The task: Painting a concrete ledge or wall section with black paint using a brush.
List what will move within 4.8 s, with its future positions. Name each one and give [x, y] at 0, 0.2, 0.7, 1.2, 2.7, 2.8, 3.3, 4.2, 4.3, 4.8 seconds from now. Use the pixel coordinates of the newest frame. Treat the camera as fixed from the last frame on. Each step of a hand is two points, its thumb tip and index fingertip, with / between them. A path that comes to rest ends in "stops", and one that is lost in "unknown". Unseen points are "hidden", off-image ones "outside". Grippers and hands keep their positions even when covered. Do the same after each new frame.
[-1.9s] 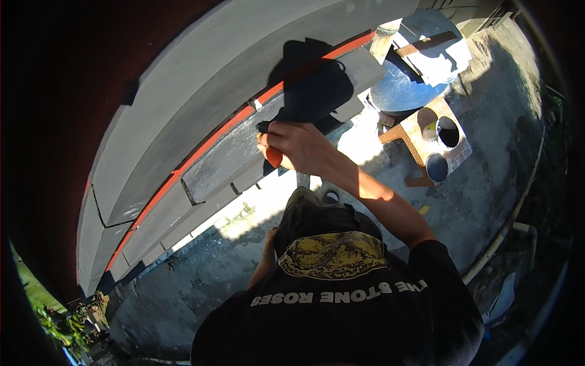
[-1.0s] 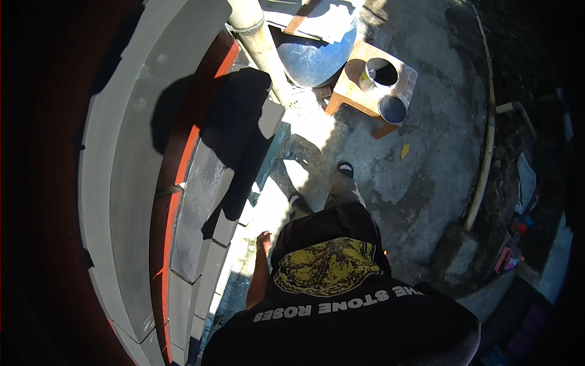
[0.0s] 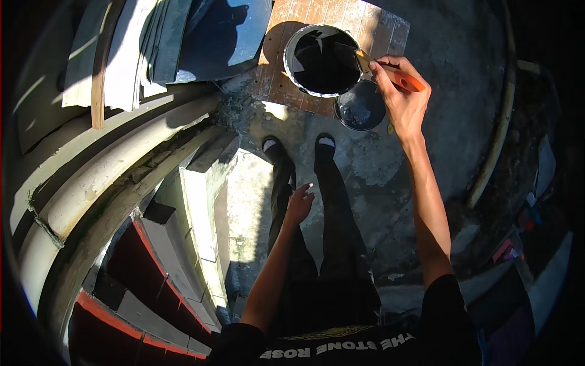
paintbrush with orange-tipped wooden handle: [377, 67] [334, 58] [338, 64] [366, 97] [382, 140] [382, 140] [372, 138] [367, 127] [369, 126] [390, 140]
left hand: [312, 194]/[309, 184] [318, 200]/[315, 190] [334, 173]/[332, 163] [349, 132]/[347, 128] [353, 132]/[355, 121] [354, 133]/[356, 123] [360, 138]/[361, 129] [353, 134]/[355, 129] [351, 133]/[354, 129] [342, 122]/[355, 124]
right hand: [374, 69]/[378, 64] [335, 63]/[338, 58] [347, 67]/[346, 58] [377, 119]/[378, 107] [389, 160]/[390, 147] [388, 161]/[387, 148] [382, 156]/[381, 141] [383, 137]/[375, 128] [384, 136]/[376, 126] [396, 154]/[395, 142]

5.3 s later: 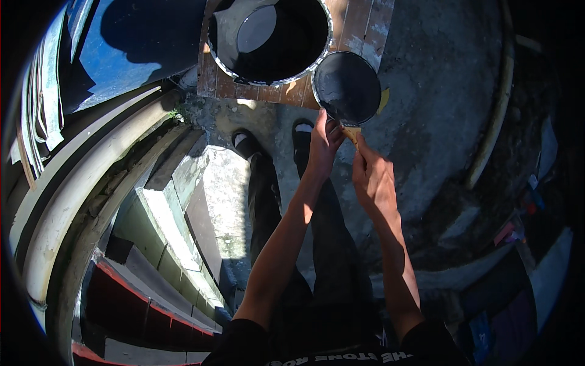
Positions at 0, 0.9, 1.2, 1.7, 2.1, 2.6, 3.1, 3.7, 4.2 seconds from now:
paintbrush with orange-tipped wooden handle: [354, 136] [384, 129] [373, 137] [386, 181] [243, 359] outside outside hidden hidden
left hand: [317, 110]/[338, 110] [311, 106]/[332, 104] [306, 104]/[324, 104] [251, 186]/[250, 180] [244, 264]/[245, 262] [260, 267]/[259, 263] [239, 277]/[241, 271] [247, 266]/[246, 260] [252, 265]/[253, 258]
right hand: [361, 155]/[360, 137] [402, 138]/[391, 126] [391, 141]/[378, 142] [403, 213]/[401, 187] outside/[314, 352] outside unknown

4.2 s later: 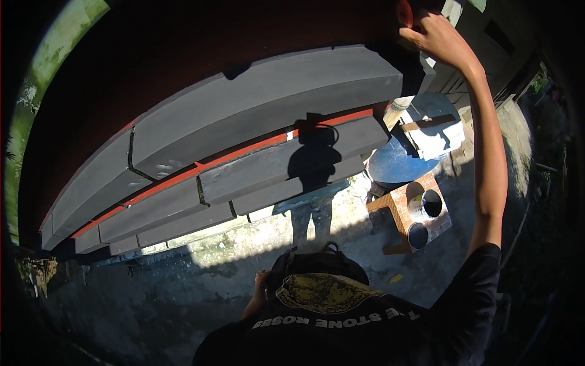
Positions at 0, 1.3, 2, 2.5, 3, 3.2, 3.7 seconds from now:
paintbrush with orange-tipped wooden handle: [407, 26] [451, 43] [442, 44] [442, 49] [448, 58] [423, 58] [412, 54]
left hand: [269, 270]/[270, 269] [274, 267]/[273, 268] [280, 270]/[276, 268] [278, 271]/[275, 272] [268, 269]/[265, 269] [263, 271]/[261, 270] [257, 271]/[254, 270]
right hand: [404, 30]/[421, 30] [454, 37]/[445, 42] [448, 37]/[442, 43] [449, 41]/[443, 45] [458, 55]/[453, 56] [434, 50]/[429, 60] [423, 40]/[420, 54]

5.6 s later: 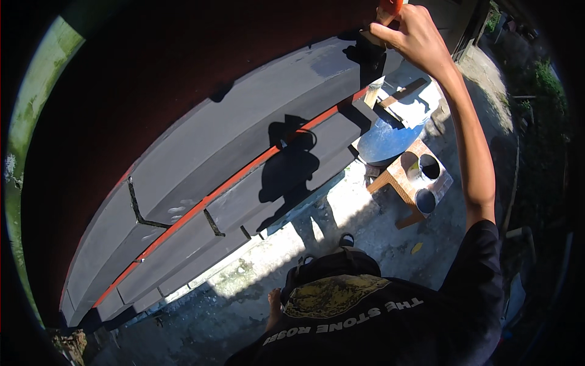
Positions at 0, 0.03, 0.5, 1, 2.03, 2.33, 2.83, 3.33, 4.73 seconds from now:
paintbrush with orange-tipped wooden handle: [384, 18] [369, 19] [322, 1] [333, 22] [328, 11] [250, 58] [356, 29] [236, 97] [372, 11]
left hand: [280, 291]/[276, 293] [280, 291]/[276, 293] [283, 291]/[281, 290] [281, 290]/[280, 293] [284, 276]/[285, 280] [278, 291]/[279, 293] [278, 292]/[279, 292] [281, 290]/[280, 292] [281, 287]/[279, 288]
right hand: [366, 24]/[377, 26] [355, 31]/[371, 33] [350, 1]/[359, 3] [322, 9]/[329, 23] [323, 20]/[333, 15] [244, 79]/[258, 54] [364, 33]/[357, 26] [240, 122]/[235, 98] [359, 13]/[366, 22]

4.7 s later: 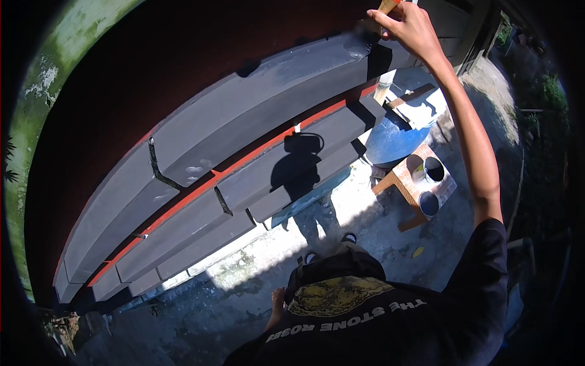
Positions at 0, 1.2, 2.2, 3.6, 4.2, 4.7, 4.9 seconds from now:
paintbrush with orange-tipped wooden handle: [381, 13] [299, 73] [301, 49] [336, 20] [317, 32] [398, 27] [419, 17]
right hand: [371, 14]/[376, 22] [301, 83]/[299, 67] [293, 63]/[294, 49] [325, 22]/[333, 28] [314, 38]/[324, 36] [390, 22]/[391, 28] [411, 12]/[409, 13]

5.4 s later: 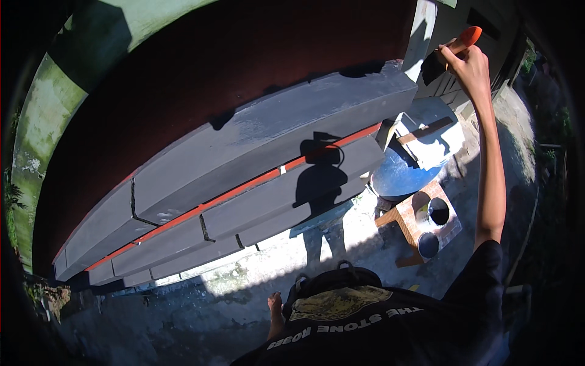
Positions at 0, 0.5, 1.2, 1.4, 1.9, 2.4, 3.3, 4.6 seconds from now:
paintbrush with orange-tipped wooden handle: [451, 50] [314, 188] [240, 109] [239, 112] [295, 92] [202, 134] [148, 135] [285, 96]
left hand: [279, 292]/[278, 292] [302, 230]/[281, 216] [262, 102]/[240, 112] [259, 110]/[243, 120] [292, 115]/[288, 105] [220, 132]/[207, 138] [165, 144]/[158, 144] [286, 102]/[283, 92]
right hand: [442, 49]/[449, 53] [296, 196]/[291, 175] [327, 239]/[318, 228] [327, 246]/[319, 239] [356, 238]/[351, 234] [350, 242]/[345, 238] [355, 238]/[350, 235] [353, 238]/[349, 236]

